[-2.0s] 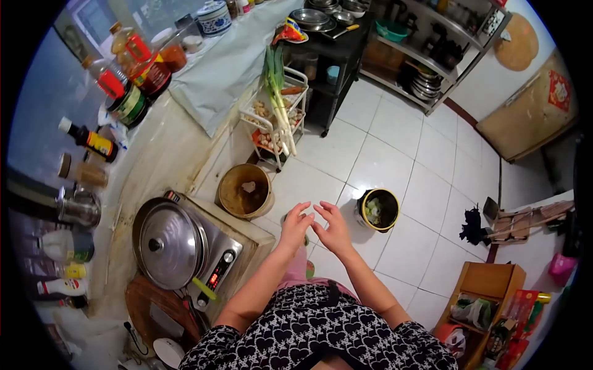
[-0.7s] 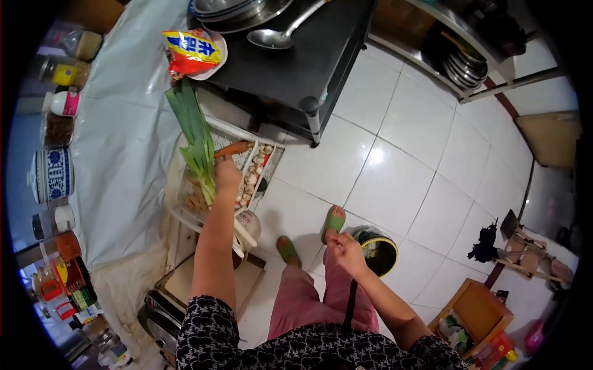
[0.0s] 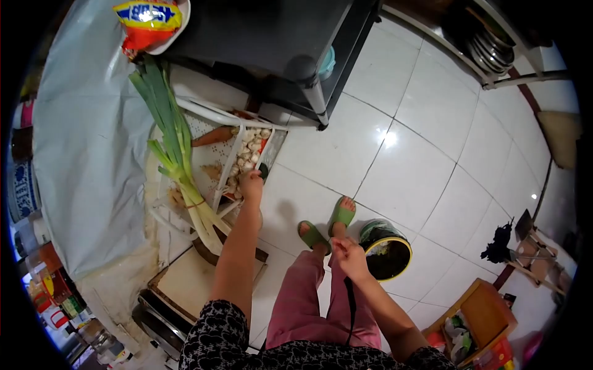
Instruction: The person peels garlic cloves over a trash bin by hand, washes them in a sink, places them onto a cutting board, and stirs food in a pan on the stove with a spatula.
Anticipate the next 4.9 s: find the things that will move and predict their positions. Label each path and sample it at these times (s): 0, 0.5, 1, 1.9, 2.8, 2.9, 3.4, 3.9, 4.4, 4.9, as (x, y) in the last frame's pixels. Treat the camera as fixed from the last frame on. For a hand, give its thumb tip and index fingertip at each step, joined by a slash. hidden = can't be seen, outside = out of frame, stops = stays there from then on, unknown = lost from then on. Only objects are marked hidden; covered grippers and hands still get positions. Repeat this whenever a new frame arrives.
small bunch of garlic cloves: hidden hidden hidden hidden (342, 247) (354, 276) (394, 324) (397, 331) (385, 301) (384, 288)
left hand: (254, 173)/(258, 172) (256, 138)/(244, 134) (248, 153)/(229, 153) (258, 145)/(251, 143) (334, 243)/(341, 251) (347, 267)/(349, 274) (380, 314)/(386, 309) (398, 328)/(401, 325) (386, 299)/(383, 300) (382, 287)/(381, 288)
right hand: (338, 247)/(336, 239) (326, 246)/(325, 241) (324, 249)/(323, 244) (329, 255)/(328, 249) (353, 264)/(359, 250) (362, 280)/(369, 265) (402, 324)/(400, 317) (399, 333)/(401, 325) (387, 302)/(388, 299) (385, 289)/(386, 286)

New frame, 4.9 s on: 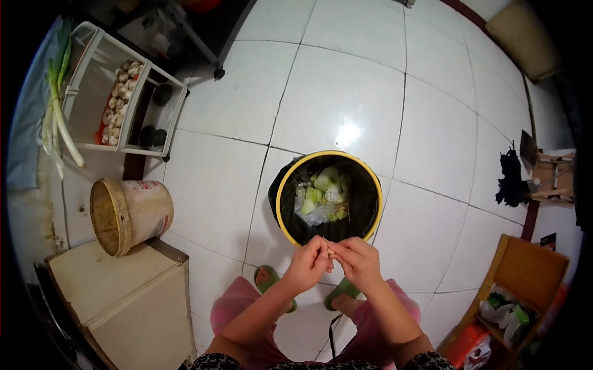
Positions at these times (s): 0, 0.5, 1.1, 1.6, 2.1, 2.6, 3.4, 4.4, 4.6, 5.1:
small bunch of garlic cloves: (330, 252) (331, 234) (314, 215) (324, 206) (328, 211) (328, 211) (332, 209) (337, 204) (334, 206) (338, 202)
left hand: (326, 250)/(323, 253) (327, 234)/(324, 238) (307, 216)/(306, 222) (320, 209)/(319, 217) (322, 211)/(324, 220) (323, 212)/(329, 220) (329, 209)/(329, 219) (330, 209)/(332, 202) (328, 208)/(329, 203) (323, 207)/(322, 210)
right hand: (335, 253)/(332, 243) (335, 237)/(333, 229) (314, 220)/(312, 207) (331, 204)/(324, 203) (330, 214)/(329, 205) (332, 215)/(330, 206) (336, 212)/(334, 203) (339, 209)/(337, 197) (337, 210)/(336, 200) (343, 205)/(333, 196)

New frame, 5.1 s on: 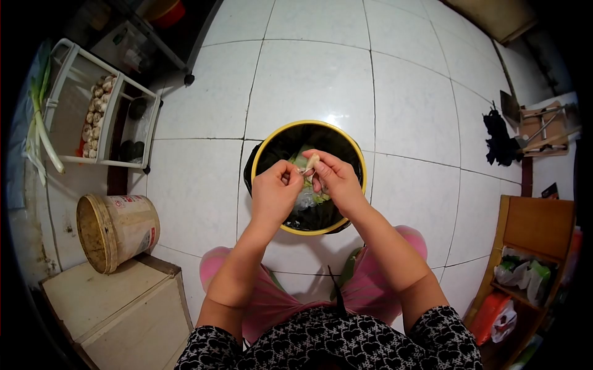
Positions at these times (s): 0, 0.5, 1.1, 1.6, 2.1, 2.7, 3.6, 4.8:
small bunch of garlic cloves: (312, 163) (310, 164) (318, 160) (326, 162) (310, 161) (309, 168) (323, 159) (308, 168)
left hand: (297, 172)/(296, 176) (303, 172)/(299, 173) (302, 174)/(298, 181) (299, 174)/(301, 173) (311, 169)/(304, 159) (302, 164)/(298, 164) (299, 164)/(293, 158) (303, 166)/(300, 166)
right hand: (316, 163)/(305, 156) (310, 167)/(306, 158) (326, 153)/(318, 156) (338, 145)/(315, 146) (319, 160)/(311, 149) (314, 169)/(307, 156) (320, 166)/(316, 142) (312, 171)/(311, 161)

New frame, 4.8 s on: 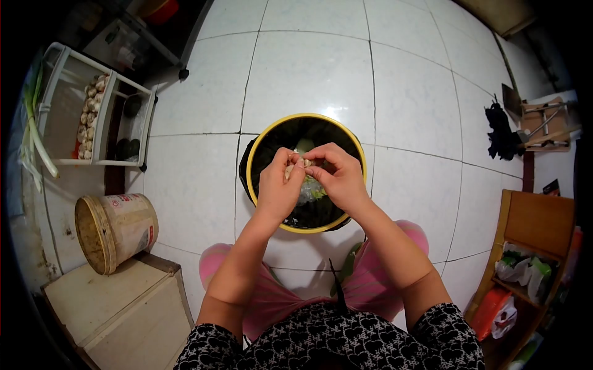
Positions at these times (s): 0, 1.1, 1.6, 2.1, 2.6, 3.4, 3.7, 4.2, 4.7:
left hand: (300, 162)/(297, 163) (307, 167)/(305, 170) (302, 161)/(314, 169) (307, 177)/(304, 177) (306, 171)/(303, 175) stops
right hand: (309, 168)/(308, 157) (316, 162)/(307, 154) (318, 164)/(311, 157) (314, 164)/(309, 161) (314, 162)/(312, 166) (316, 157)/(311, 158) (312, 162)/(309, 161) stops

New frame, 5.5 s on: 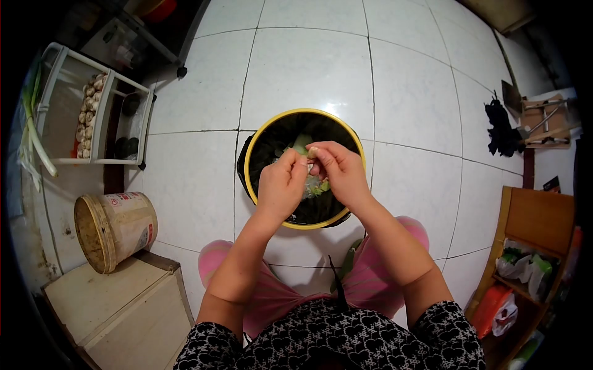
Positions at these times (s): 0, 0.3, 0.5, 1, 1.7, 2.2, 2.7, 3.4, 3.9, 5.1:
small bunch of garlic cloves: (310, 157) (306, 161) (303, 160) (308, 159) (295, 156) (297, 156) hidden hidden hidden hidden
left hand: (303, 160)/(300, 167) (302, 160)/(300, 166) (299, 162)/(295, 167) (301, 157)/(298, 163) (279, 141)/(305, 142) (285, 148)/(303, 149) (277, 204)/(297, 206) (289, 309)/(303, 302) (82, 325)/(97, 319) (53, 186)/(63, 184)
right hand: (317, 151)/(309, 151) (318, 163)/(308, 151) (313, 163)/(304, 154) (314, 157)/(313, 154) (333, 145)/(328, 139) (314, 155)/(308, 148) (322, 194)/(311, 172) (292, 313)/(275, 300) (88, 325)/(79, 302) (86, 122)/(89, 120)

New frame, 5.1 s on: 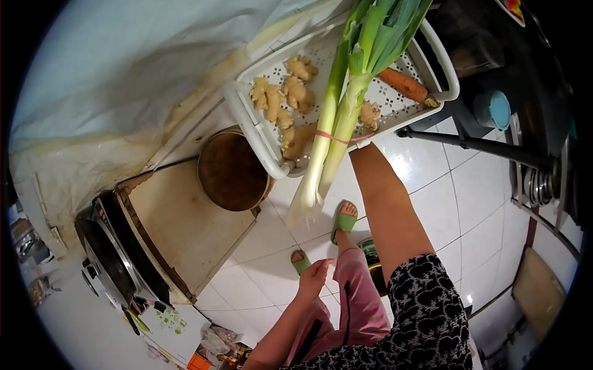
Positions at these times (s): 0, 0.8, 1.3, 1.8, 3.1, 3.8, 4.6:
white garlic bulb: hidden (344, 344) outside outside outside outside outside
left hand: (327, 262)/(333, 261) (340, 351)/(338, 339) outside outside outside outside outside
right hand: (336, 115)/(337, 110) (352, 348)/(347, 336) outside outside outside outside outside

